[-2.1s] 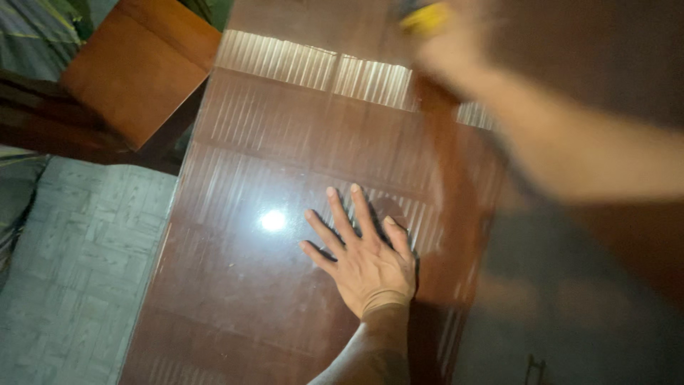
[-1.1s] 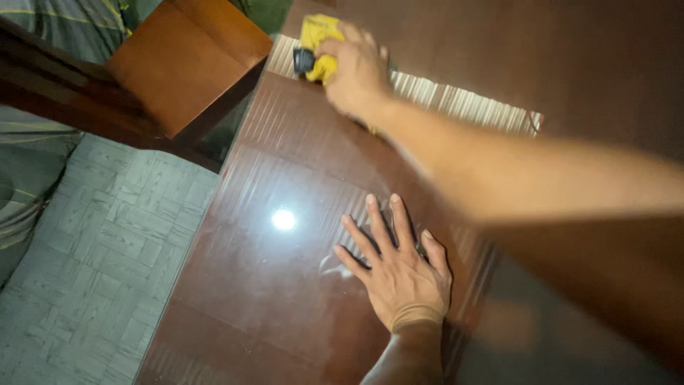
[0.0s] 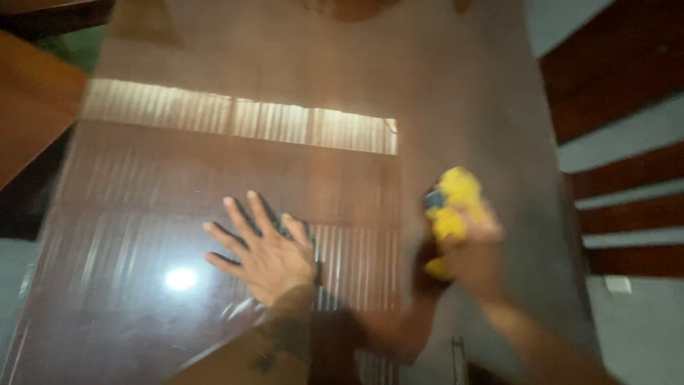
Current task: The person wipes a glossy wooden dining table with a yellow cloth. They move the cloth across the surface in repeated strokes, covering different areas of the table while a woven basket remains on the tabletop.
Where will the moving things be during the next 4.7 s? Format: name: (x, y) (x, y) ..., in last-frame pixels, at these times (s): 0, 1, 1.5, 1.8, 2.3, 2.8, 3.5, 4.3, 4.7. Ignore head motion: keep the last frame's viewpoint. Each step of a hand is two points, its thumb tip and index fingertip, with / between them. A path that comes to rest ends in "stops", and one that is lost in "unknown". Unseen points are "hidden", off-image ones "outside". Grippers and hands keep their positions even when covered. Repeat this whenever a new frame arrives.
yellow cloth with dark patch: (451, 209) (448, 308) (353, 295) (483, 242) (365, 181) (496, 233) (501, 248) (429, 138) (397, 89)
right hand: (447, 232)/(450, 207) (464, 334)/(454, 313) (390, 337)/(368, 314) (491, 268)/(497, 241) (393, 209)/(377, 184) (502, 256)/(501, 227) (509, 271)/(502, 243) unknown

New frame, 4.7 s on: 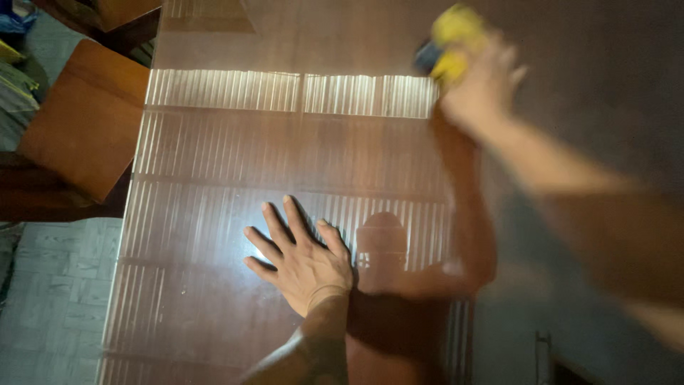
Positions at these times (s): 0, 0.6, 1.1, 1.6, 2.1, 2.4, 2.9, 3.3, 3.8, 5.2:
yellow cloth with dark patch: (451, 46) (522, 220) (409, 276) (646, 239) (549, 305) (633, 277) (449, 353) (617, 292) (451, 303) (190, 292)
left hand: (320, 224)/(282, 198) (315, 217)/(277, 191) (311, 209)/(270, 183) (376, 265)/(332, 211) (383, 285)/(337, 217) (379, 276)/(333, 212) (375, 280)/(329, 215) (375, 280)/(330, 216) (369, 281)/(324, 216) outside/(119, 384)
right hand: (463, 92)/(476, 44) (540, 241)/(526, 222) (457, 318)/(423, 291) (617, 274)/(642, 236) (575, 348)/(559, 301) (604, 298)/(630, 263) outside/(460, 361) (586, 317)/(615, 287) (475, 341)/(458, 303) (222, 303)/(193, 286)

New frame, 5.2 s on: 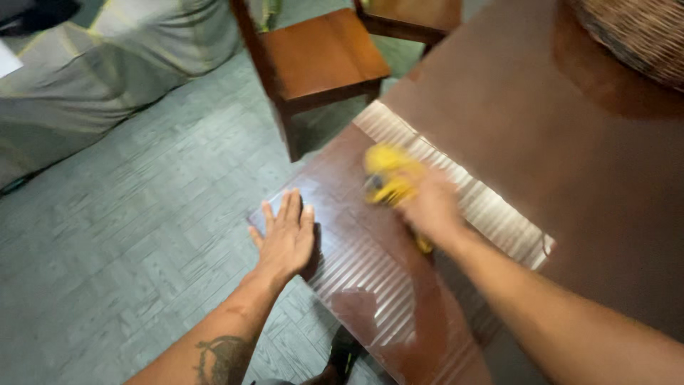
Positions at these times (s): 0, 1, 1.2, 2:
yellow cloth with dark patch: (391, 176) (283, 261) (397, 249) (425, 234)
left hand: (310, 211)/(294, 193) (239, 204)/(225, 205) (283, 193)/(263, 173) (368, 209)/(353, 175)
right hand: (401, 198)/(394, 175) (309, 285)/(288, 268) (430, 261)/(409, 245) (427, 271)/(427, 238)

